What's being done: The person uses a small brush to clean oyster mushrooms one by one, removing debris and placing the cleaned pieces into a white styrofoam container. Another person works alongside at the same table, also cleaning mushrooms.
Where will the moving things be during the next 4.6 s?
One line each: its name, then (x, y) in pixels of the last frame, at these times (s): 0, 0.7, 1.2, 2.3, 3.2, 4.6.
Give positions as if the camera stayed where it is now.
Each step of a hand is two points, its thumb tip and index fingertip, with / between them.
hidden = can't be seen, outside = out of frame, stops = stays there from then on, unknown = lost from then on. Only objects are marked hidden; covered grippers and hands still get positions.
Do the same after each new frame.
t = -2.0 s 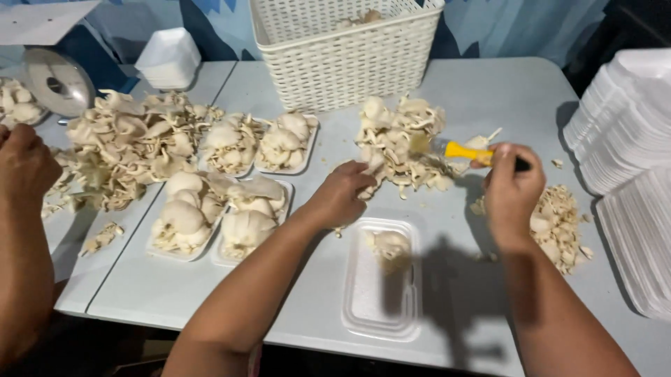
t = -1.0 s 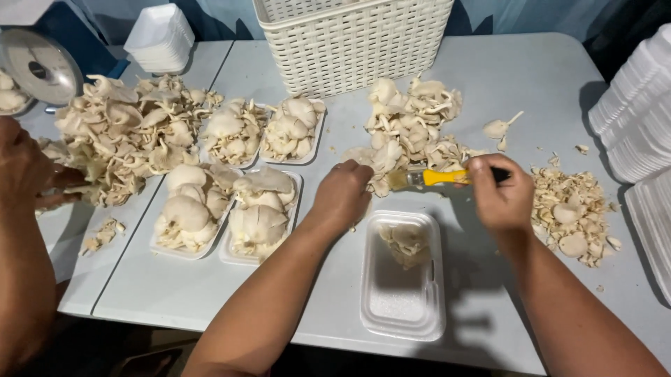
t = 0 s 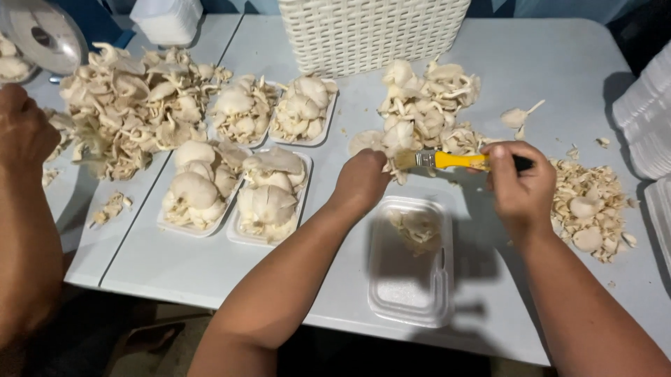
yellow-handled brush: (459, 160) (471, 157) (459, 163) (486, 151) (496, 147) (487, 155)
small round oyster mushroom: (389, 165) (387, 162) (380, 167) (398, 229) stops
left hand: (389, 175)/(381, 173) (377, 164)/(377, 162) (385, 154)/(382, 163) (391, 163)/(399, 161) (386, 166)/(387, 163) (377, 168)/(386, 166)
right hand: (496, 149)/(482, 155) (517, 142)/(505, 157) (512, 141)/(491, 155) (538, 130)/(525, 143) (547, 130)/(535, 146) (529, 135)/(517, 145)

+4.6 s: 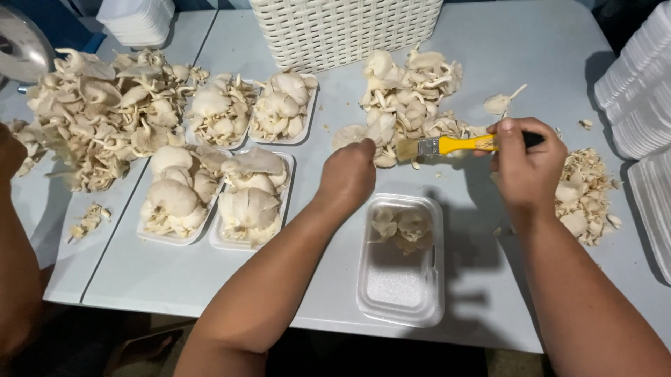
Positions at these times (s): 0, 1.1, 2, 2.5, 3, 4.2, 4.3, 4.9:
yellow-handled brush: (465, 145) (447, 152) (468, 133) (499, 118) (479, 129) (480, 133) (483, 131) (475, 136)
small ruffled oyster mushroom: (384, 157) (368, 163) (361, 155) (398, 192) hidden hidden hidden hidden
small fan-shaped oyster mushroom: hidden hidden hidden hidden (354, 159) (385, 189) (409, 210) hidden
left hand: (358, 163)/(367, 160) (360, 169)/(370, 163) (342, 147)/(340, 146) (386, 199)/(393, 192) (350, 168)/(349, 157) (380, 201)/(397, 178) (400, 227)/(419, 206) (400, 268)/(411, 269)
right hand: (505, 122)/(494, 132) (494, 125)/(479, 139) (524, 108)/(504, 121) (566, 101)/(538, 113) (538, 105)/(516, 119) (535, 106)/(512, 121) (541, 106)/(517, 120) (529, 109)/(510, 123)

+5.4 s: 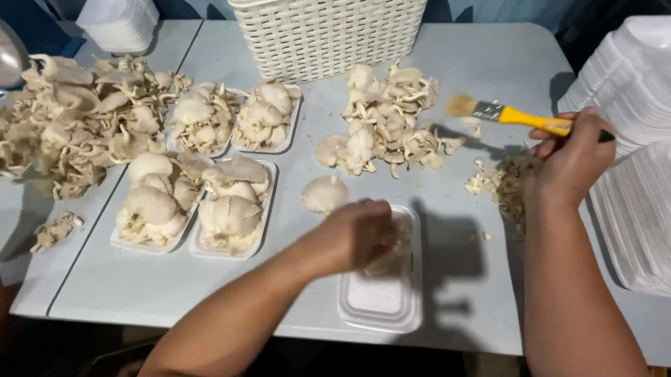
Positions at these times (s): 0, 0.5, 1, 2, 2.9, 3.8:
yellow-handled brush: (524, 118) (547, 116) (501, 120) (501, 128) (543, 120) (437, 147)
small oyster mushroom piece: hidden (430, 133) (392, 125) (394, 240) hidden hidden
small oyster mushroom piece: hidden hidden hidden hidden (457, 145) (364, 156)
left hand: (397, 243)/(394, 242) (417, 133)/(432, 128) (393, 129)/(395, 121) (391, 234)/(395, 249) (457, 155)/(466, 139) (363, 164)/(369, 141)
right hand: (590, 113)/(563, 120) (616, 109)/(585, 118) (567, 107)/(542, 115) (568, 108)/(540, 119) (609, 110)/(582, 119) (492, 122)/(472, 136)

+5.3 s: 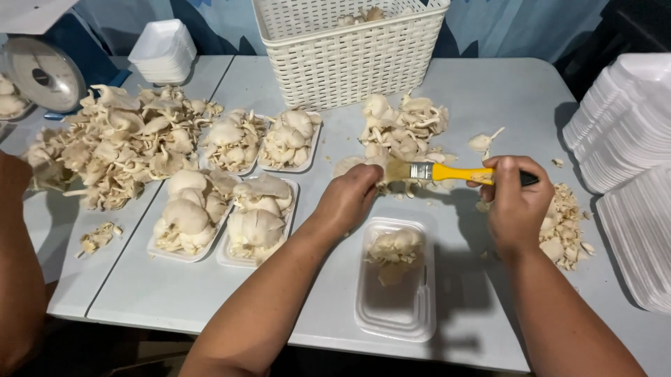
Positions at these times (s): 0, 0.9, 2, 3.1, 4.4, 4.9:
yellow-handled brush: (457, 173) (464, 172) (487, 160) (534, 146) (479, 164) (529, 148)
small oyster mushroom piece: hidden hidden hidden (436, 159) (399, 280) (382, 274)
left hand: (376, 189)/(379, 180) (381, 196)/(381, 189) (406, 281)/(412, 275) (431, 163)/(442, 159) (381, 269)/(412, 279) (423, 267)/(433, 268)
right hand: (505, 159)/(488, 171) (523, 153)/(498, 167) (539, 145)/(528, 156) (592, 135)/(568, 145) (524, 145)/(508, 155) (584, 134)/(562, 145)

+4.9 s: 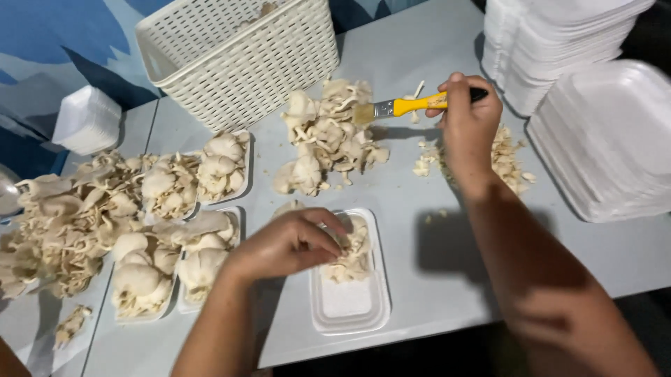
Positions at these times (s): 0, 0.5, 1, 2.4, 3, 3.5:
yellow-handled brush: (417, 104) (427, 99) (419, 104) (356, 150) (347, 161) (350, 154)
broad white oyster mushroom: hidden hidden (302, 128) (285, 186) (301, 193) (298, 194)
left hand: (339, 261)/(348, 259) (341, 176)/(355, 167) (304, 130)/(299, 121) (295, 186)/(280, 172) (296, 188)/(295, 180) (288, 180)/(302, 182)
right hand: (459, 73)/(446, 90) (466, 70)/(454, 85) (454, 75)/(443, 89) (385, 115)/(378, 130) (376, 126)/(368, 142) (378, 126)/(376, 134)

